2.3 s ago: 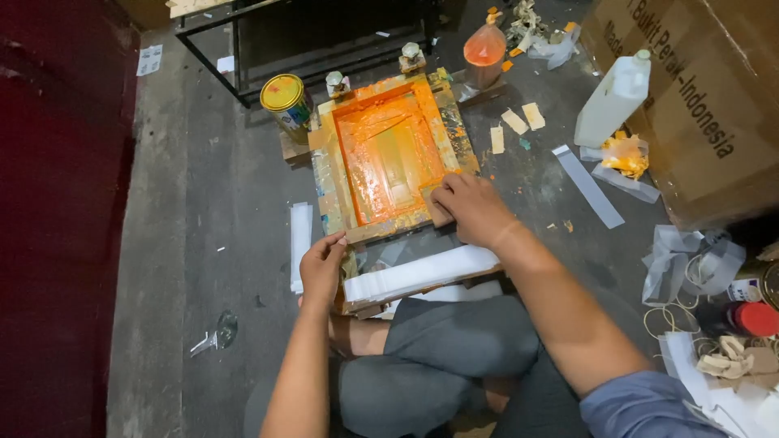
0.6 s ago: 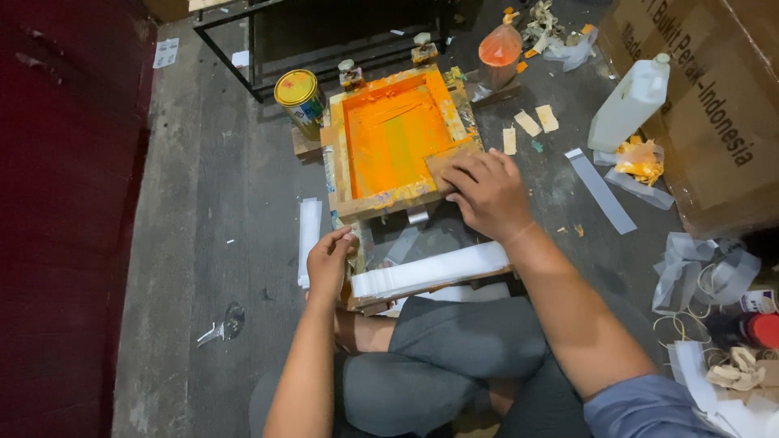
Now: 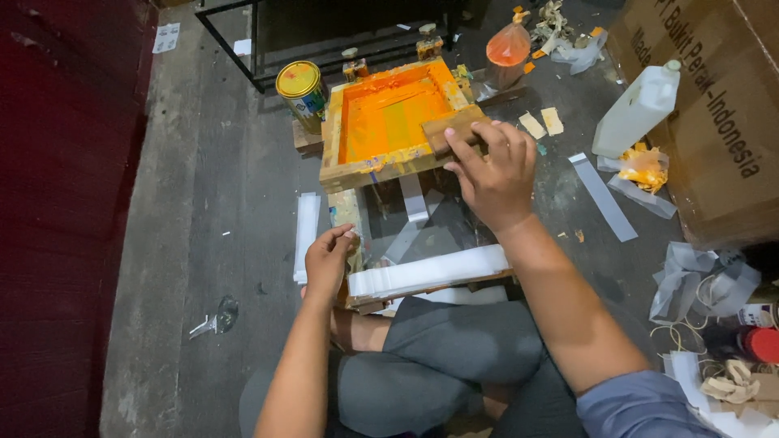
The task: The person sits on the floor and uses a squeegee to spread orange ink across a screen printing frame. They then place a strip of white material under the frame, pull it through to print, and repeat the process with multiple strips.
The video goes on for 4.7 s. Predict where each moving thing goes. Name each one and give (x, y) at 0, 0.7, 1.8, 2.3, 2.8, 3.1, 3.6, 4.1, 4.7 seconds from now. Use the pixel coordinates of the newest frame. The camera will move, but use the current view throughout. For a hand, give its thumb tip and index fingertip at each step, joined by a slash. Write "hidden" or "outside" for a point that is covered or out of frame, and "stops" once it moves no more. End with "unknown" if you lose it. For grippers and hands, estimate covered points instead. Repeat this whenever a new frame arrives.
wooden screen printing frame with orange ink: (396, 123) (394, 117) (396, 111) (398, 111) (400, 117) (398, 122) (402, 137) (404, 152) (398, 153)
wooden squeegee: (454, 130) (458, 116) (467, 105) (471, 108) (469, 121) (465, 135) (464, 174) (461, 198) (447, 203)
translucent white strip: (413, 197) (413, 197) (413, 197) (435, 179) (466, 239) (439, 261) (402, 251) (362, 262) (357, 231)
left hand: (349, 235)/(350, 224) (378, 245)/(378, 230) (414, 235)/(427, 209) (408, 235)/(417, 217) (373, 257)/(380, 248) (351, 262)/(365, 258) (342, 259)/(352, 257) (357, 259)/(359, 253) (371, 254)/(366, 243)
right hand: (448, 161)/(449, 134) (447, 151)/(458, 116) (464, 145)/(458, 111) (462, 147)/(456, 114) (458, 154)/(458, 126) (460, 164)/(460, 137) (471, 192)/(463, 163) (467, 220)/(442, 182) (375, 260)/(381, 253)

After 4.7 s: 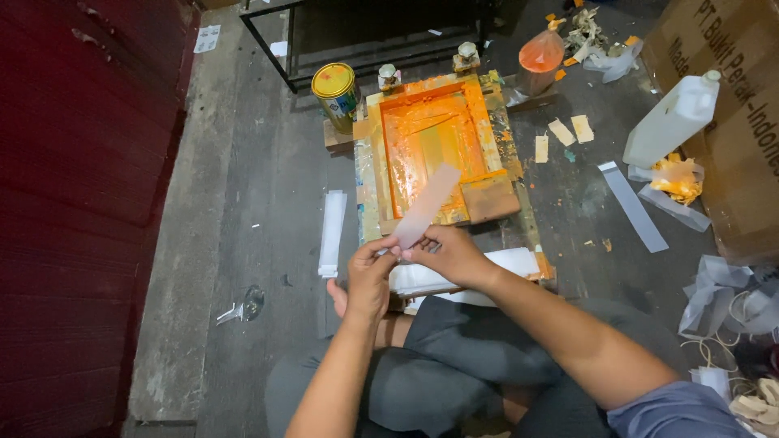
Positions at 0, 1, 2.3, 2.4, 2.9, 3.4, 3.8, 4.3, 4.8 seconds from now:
translucent white strip: (426, 207) (436, 205) (423, 206) (423, 206) (427, 201) (424, 209) (429, 204) (435, 204) (442, 200)
left hand: (399, 250)/(395, 239) (397, 251)/(393, 236) (377, 240)/(369, 229) (377, 240)/(367, 230) (376, 238)/(370, 232) (374, 241)/(372, 241) (375, 243)/(376, 227) (387, 244)/(377, 226) (396, 246)/(387, 229)
right hand: (404, 256)/(409, 250) (447, 198)/(449, 197) (478, 184)/(477, 171) (478, 182)/(476, 171) (478, 180)/(476, 172) (478, 186)/(477, 168) (481, 179)/(487, 155) (485, 168)/(488, 162) (468, 185)/(471, 182)

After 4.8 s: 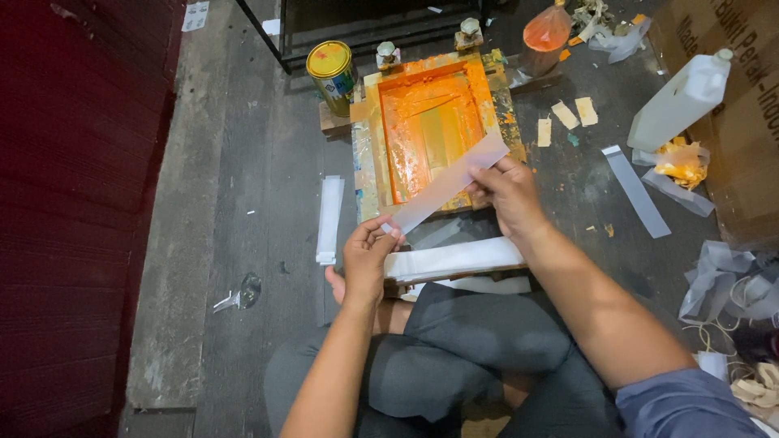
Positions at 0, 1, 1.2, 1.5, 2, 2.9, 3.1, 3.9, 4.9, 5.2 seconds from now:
translucent white strip: (446, 186) (449, 182) (450, 183) (450, 186) (443, 189) (324, 226) (310, 226) (317, 222) (327, 225) (327, 225)
left hand: (397, 233)/(387, 217) (406, 234)/(396, 220) (408, 235)/(399, 220) (407, 235)/(398, 220) (395, 232)/(391, 221) (312, 262)/(308, 247) (310, 259)/(308, 251) (313, 259)/(308, 250) (319, 254)/(311, 242) (319, 256)/(309, 243)
right hand: (472, 171)/(475, 168) (441, 200)/(443, 193) (465, 179)/(469, 174) (496, 155)/(502, 148) (490, 159)/(498, 151) (339, 192)/(335, 179) (320, 194)/(312, 184) (326, 193)/(321, 186) (291, 188)/(299, 178) (318, 186)/(321, 174)

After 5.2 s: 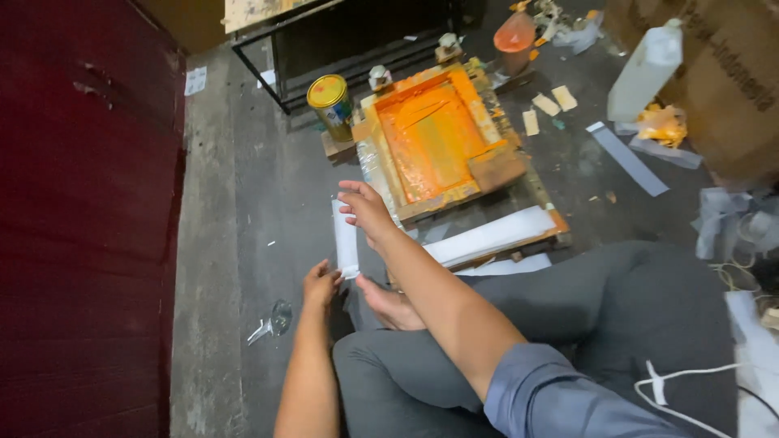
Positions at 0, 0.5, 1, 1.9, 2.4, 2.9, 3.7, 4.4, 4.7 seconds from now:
translucent white strip: hidden hidden hidden (474, 248) (471, 248) (478, 246) (476, 240) (464, 220) (456, 210)
left hand: (341, 270)/(329, 260) (332, 281)/(319, 269) (320, 258)/(312, 247) (446, 268)/(434, 245) (446, 271)/(436, 246) (444, 265)/(436, 246) (441, 262)/(434, 242) (413, 244)/(408, 228) (404, 234)/(397, 225)
right hand: (342, 194)/(342, 186) (458, 166)/(457, 150) (506, 179)/(499, 163) (514, 243)/(501, 226) (513, 247)/(498, 230) (514, 239)/(501, 225) (508, 230)/(497, 225) (497, 206)/(485, 198) (496, 193)/(493, 172)

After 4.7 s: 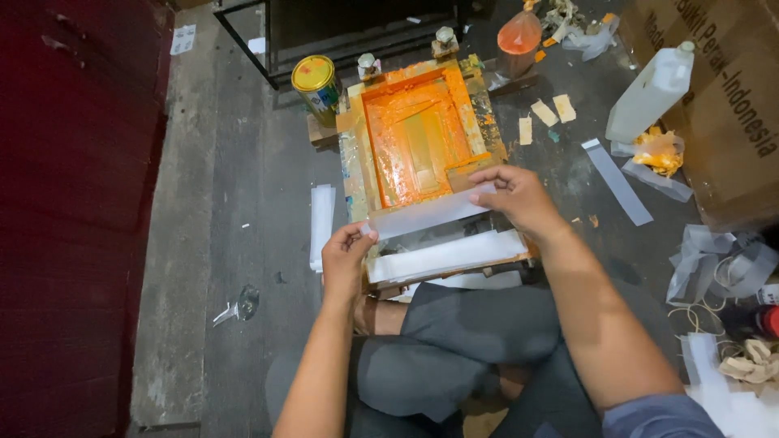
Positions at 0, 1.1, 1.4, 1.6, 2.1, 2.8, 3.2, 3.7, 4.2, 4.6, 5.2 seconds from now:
wooden screen printing frame with orange ink: (416, 140) (416, 140) (416, 140) (416, 140) (416, 140) (416, 140) (416, 140) (416, 140) (419, 137) (417, 133) (414, 117)
wooden squeegee: (473, 175) (473, 175) (473, 175) (473, 175) (473, 175) (473, 175) (473, 175) (473, 175) (474, 179) (475, 163) (473, 128)
translucent white strip: (430, 213) (441, 209) (450, 202) (445, 198) (425, 195) (424, 195) (420, 195) (410, 194) (403, 200) (403, 212) (411, 220)
left hand: (374, 234)/(368, 223) (393, 231)/(385, 225) (394, 231)/(387, 226) (390, 228)/(382, 223) (377, 226)/(369, 222) (376, 226)/(369, 222) (370, 227)/(365, 220) (364, 227)/(359, 220) (357, 231)/(352, 225) stops
right hand: (472, 199)/(472, 176) (414, 235)/(419, 221) (420, 218)/(425, 213) (430, 198)/(440, 196) (468, 163)/(471, 158) (474, 164)/(475, 155) (463, 170)/(464, 156) (470, 211)/(457, 158) (471, 203)/(457, 167) (473, 190)/(465, 167) (466, 161)/(470, 156)

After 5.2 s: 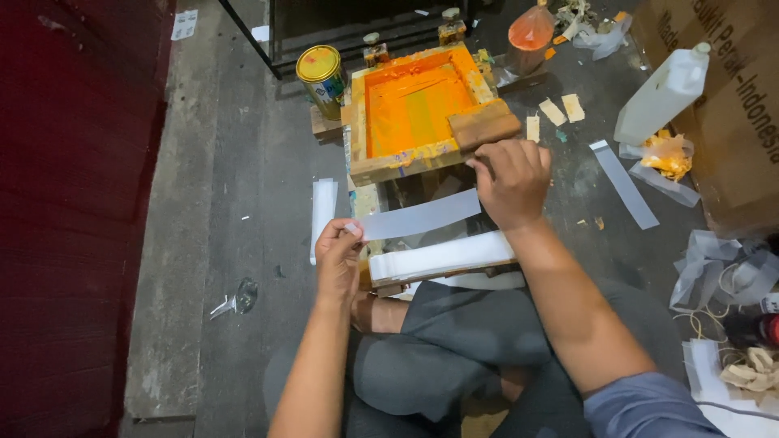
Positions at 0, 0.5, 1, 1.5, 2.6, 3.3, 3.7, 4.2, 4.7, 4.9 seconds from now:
wooden screen printing frame with orange ink: (422, 112) (415, 91) (420, 85) (417, 85) (418, 86) (419, 86) (417, 94) (424, 109) (422, 135) (419, 135)
wooden squeegee: (484, 125) (476, 78) (487, 63) (483, 61) (474, 64) (471, 66) (468, 81) (474, 118) (468, 174) (462, 175)
translucent white strip: (417, 218) (420, 197) (404, 192) (431, 164) (426, 154) (429, 168) stops
left hand: (360, 229)/(355, 225) (365, 229)/(358, 220) (382, 229)/(380, 218) (433, 224)/(425, 208) (431, 202)/(426, 193) (433, 206)/(425, 200) (401, 207)/(394, 194) (355, 222)/(353, 216) (355, 217)/(357, 216) (361, 222)/(359, 219)
right hand: (475, 160)/(481, 154) (470, 124)/(471, 113) (479, 128)/(468, 105) (475, 135)/(467, 103) (474, 137)/(467, 100) (476, 135)/(468, 102) (479, 123)/(472, 125) (480, 152)/(480, 120) (478, 207)/(455, 172) (472, 203)/(461, 180)

